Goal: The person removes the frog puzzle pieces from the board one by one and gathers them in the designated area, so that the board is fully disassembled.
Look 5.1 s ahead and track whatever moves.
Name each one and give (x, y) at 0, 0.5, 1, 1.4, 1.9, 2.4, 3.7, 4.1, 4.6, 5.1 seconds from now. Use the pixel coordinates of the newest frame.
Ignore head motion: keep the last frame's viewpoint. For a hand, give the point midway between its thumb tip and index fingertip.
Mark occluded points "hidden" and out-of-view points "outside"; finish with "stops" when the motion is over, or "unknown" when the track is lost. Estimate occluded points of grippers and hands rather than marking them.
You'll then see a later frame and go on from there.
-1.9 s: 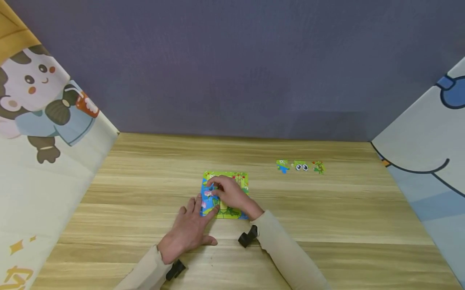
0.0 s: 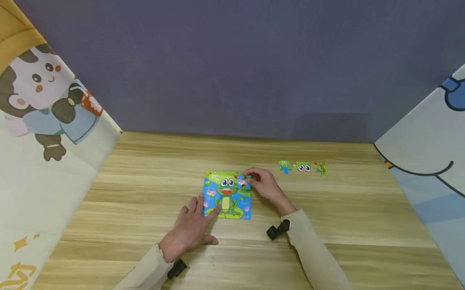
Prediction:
blue puzzle piece with pink lotus: (244, 182) (264, 183) (281, 186) (287, 184) (289, 184) (289, 184) (284, 203) stops
right hand: (246, 179) (267, 177) (286, 179) (292, 180) (294, 180) (294, 180) (239, 198) (224, 201) (222, 201) (219, 204)

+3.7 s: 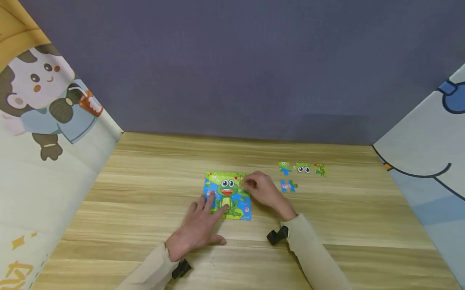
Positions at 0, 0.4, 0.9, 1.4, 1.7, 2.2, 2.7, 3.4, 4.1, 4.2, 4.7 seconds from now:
right hand: (245, 186) (231, 190) (229, 190) (226, 193) (226, 193) (226, 193) (225, 194) (226, 193) (228, 188) (228, 187) (233, 182)

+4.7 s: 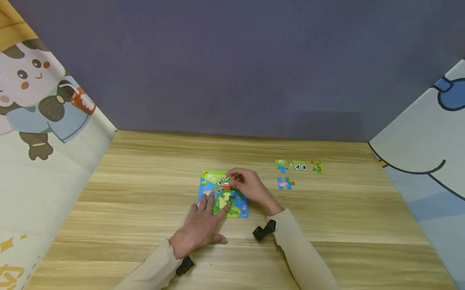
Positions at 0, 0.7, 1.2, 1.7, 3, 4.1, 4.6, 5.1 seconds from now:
frog mouth puzzle piece: (227, 189) (246, 185) (263, 184) (276, 184) (303, 183) (305, 184) (309, 170) (309, 170)
left hand: (230, 226) (230, 226) (230, 226) (231, 226) (231, 226) (231, 227) (239, 215) (243, 213)
right hand: (229, 180) (249, 175) (265, 174) (279, 173) (306, 173) (309, 174) (306, 160) (285, 163)

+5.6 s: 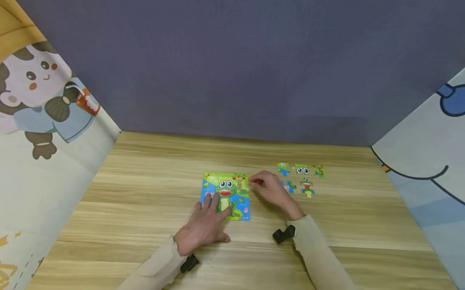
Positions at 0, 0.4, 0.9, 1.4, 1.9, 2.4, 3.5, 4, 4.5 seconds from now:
blue and green pond puzzle piece: (242, 197) (242, 197) (241, 195) (242, 195) (239, 195) (239, 194) (240, 196) (246, 191) (264, 189)
right hand: (251, 184) (236, 190) (237, 192) (237, 193) (232, 197) (232, 197) (241, 187) (248, 183) (266, 182)

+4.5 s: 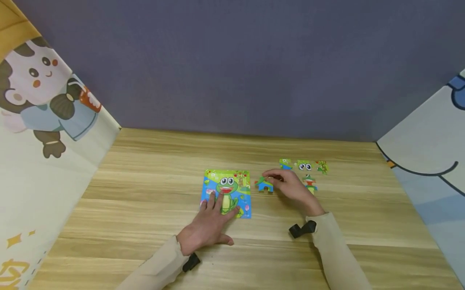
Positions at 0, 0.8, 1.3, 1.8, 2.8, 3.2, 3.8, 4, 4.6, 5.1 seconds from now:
blue and green pond puzzle piece: (265, 185) (286, 183) (301, 184) (310, 184) (327, 185) stops
right hand: (268, 178) (290, 176) (305, 177) (314, 175) (333, 178) (334, 179) (336, 178) (335, 176) (300, 178) (275, 182)

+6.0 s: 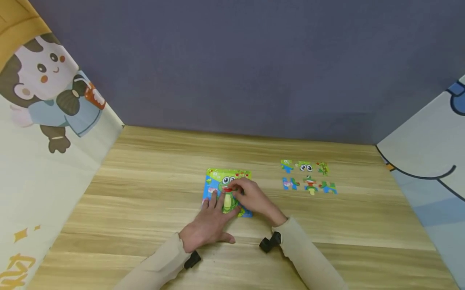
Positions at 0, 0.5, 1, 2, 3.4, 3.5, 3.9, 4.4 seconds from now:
left hand: (240, 226) (239, 225) (232, 228) (216, 232) stops
right hand: (231, 191) (228, 195) (225, 199) (221, 202) (217, 204) (217, 204) (218, 202) (221, 199)

